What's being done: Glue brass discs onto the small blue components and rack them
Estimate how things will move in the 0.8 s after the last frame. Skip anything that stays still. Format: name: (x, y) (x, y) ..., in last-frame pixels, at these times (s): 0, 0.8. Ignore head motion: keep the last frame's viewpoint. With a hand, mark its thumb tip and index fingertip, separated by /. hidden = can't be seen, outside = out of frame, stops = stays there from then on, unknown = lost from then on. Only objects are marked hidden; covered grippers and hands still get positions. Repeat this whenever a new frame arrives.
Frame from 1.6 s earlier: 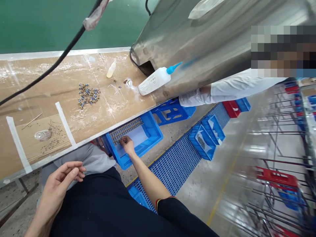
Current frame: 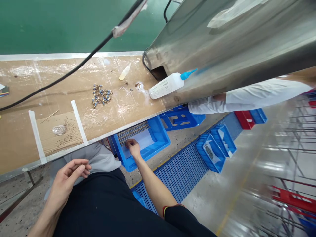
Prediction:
left hand: (85, 164)/(88, 162) (27, 190)/(40, 196)
right hand: (127, 138)/(128, 141) (88, 113)/(92, 113)

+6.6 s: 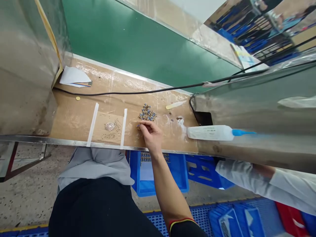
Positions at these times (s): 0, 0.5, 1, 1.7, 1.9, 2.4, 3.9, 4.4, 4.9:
small blue component: (139, 122) (138, 125) (114, 128) (110, 128) (110, 128) (110, 130) (111, 129) (111, 130) (114, 128)
right hand: (141, 125)/(141, 124) (141, 127)/(138, 125) (120, 129)/(114, 129) (115, 130)/(109, 129) (115, 129)/(109, 128) (114, 130)/(109, 129) (116, 129)/(110, 129) (118, 130)/(111, 130) (120, 129)/(114, 128)

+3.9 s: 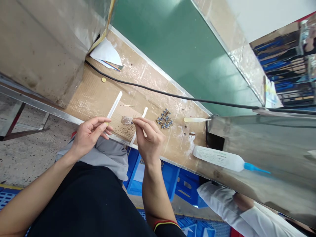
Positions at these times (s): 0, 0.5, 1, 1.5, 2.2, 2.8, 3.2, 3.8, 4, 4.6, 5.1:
small blue component: (132, 121) (133, 122) (136, 121) (137, 121) (135, 138) (127, 143) (126, 142) (126, 143) (125, 143) (125, 144) (127, 148)
brass disc: (107, 124) hidden hidden hidden (122, 137) (121, 141) (121, 142) (121, 142) (121, 142) (122, 142) (126, 145)
left hand: (110, 123)/(112, 121) (109, 124)/(111, 121) (110, 124)/(111, 122) (111, 125)/(112, 123) (125, 141)/(127, 133) (127, 143)/(122, 141) (125, 145)/(123, 142) (126, 145)/(124, 142) (124, 144)/(123, 141) (124, 143)/(124, 142) (123, 147)/(129, 144)
right hand: (138, 123)/(131, 121) (139, 124)/(133, 122) (141, 124)/(136, 121) (142, 124)/(137, 120) (140, 141)/(139, 139) (131, 145)/(131, 143) (130, 146)/(130, 144) (131, 147)/(131, 144) (130, 147)/(129, 145) (128, 148)/(128, 146) (128, 153)/(131, 153)

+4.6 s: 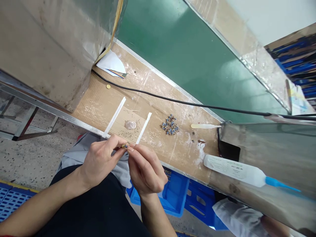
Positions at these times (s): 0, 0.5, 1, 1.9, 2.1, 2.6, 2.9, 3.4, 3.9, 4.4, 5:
small blue component: (126, 147) (128, 151) (129, 152) (130, 152) (130, 152) (133, 157) (132, 159) (134, 159) (133, 158) (132, 160) (156, 175)
brass disc: (123, 145) (127, 148) (128, 148) (129, 148) (129, 149) (132, 151) (132, 152) (133, 153) (133, 152) (132, 154) hidden
left hand: (126, 146)/(125, 146) (124, 150)/(130, 147) (125, 151)/(132, 150) (126, 152)/(131, 151) (126, 151)/(131, 152) (128, 152)/(132, 155) (127, 153)/(131, 156) (128, 154)/(131, 159) (129, 152)/(131, 157) (126, 154)/(130, 161) (146, 157)/(141, 163)
right hand: (130, 152)/(129, 149) (129, 157)/(131, 156) (129, 160)/(130, 159) (130, 161)/(131, 160) (129, 162)/(128, 161) (138, 153)/(137, 149) (135, 154)/(135, 153) (136, 156)/(140, 155) (136, 155)/(140, 150) (132, 156)/(138, 154) (140, 160)/(148, 158)

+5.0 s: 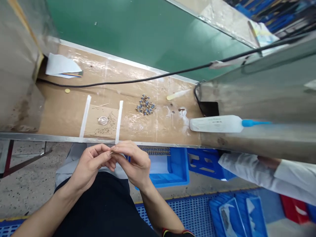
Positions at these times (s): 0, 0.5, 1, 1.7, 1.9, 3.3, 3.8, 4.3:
small blue component: (145, 161) (161, 161) (144, 156) hidden hidden hidden hidden hidden
left hand: (115, 151)/(115, 157) (122, 152)/(121, 151) (121, 156)/(120, 155) (119, 156)/(119, 156) (116, 154)/(117, 155) outside unknown
right hand: (113, 155)/(112, 151) (165, 157)/(163, 156) (144, 153)/(145, 154) (151, 153)/(150, 158) (167, 152)/(163, 153) (130, 124)/(132, 117) (130, 123)/(128, 122) (130, 123)/(127, 121)

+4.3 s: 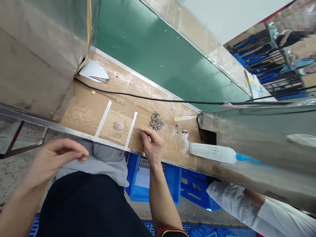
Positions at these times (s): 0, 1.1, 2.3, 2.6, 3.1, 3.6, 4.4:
small blue component: (139, 130) (121, 127) (122, 127) (121, 128) (119, 128) (123, 126) (123, 127)
right hand: (143, 132)/(140, 130) (126, 130)/(121, 128) (127, 128)/(122, 127) (127, 128)/(121, 127) (125, 129)/(119, 128) (128, 127)/(124, 125) (128, 127)/(123, 127)

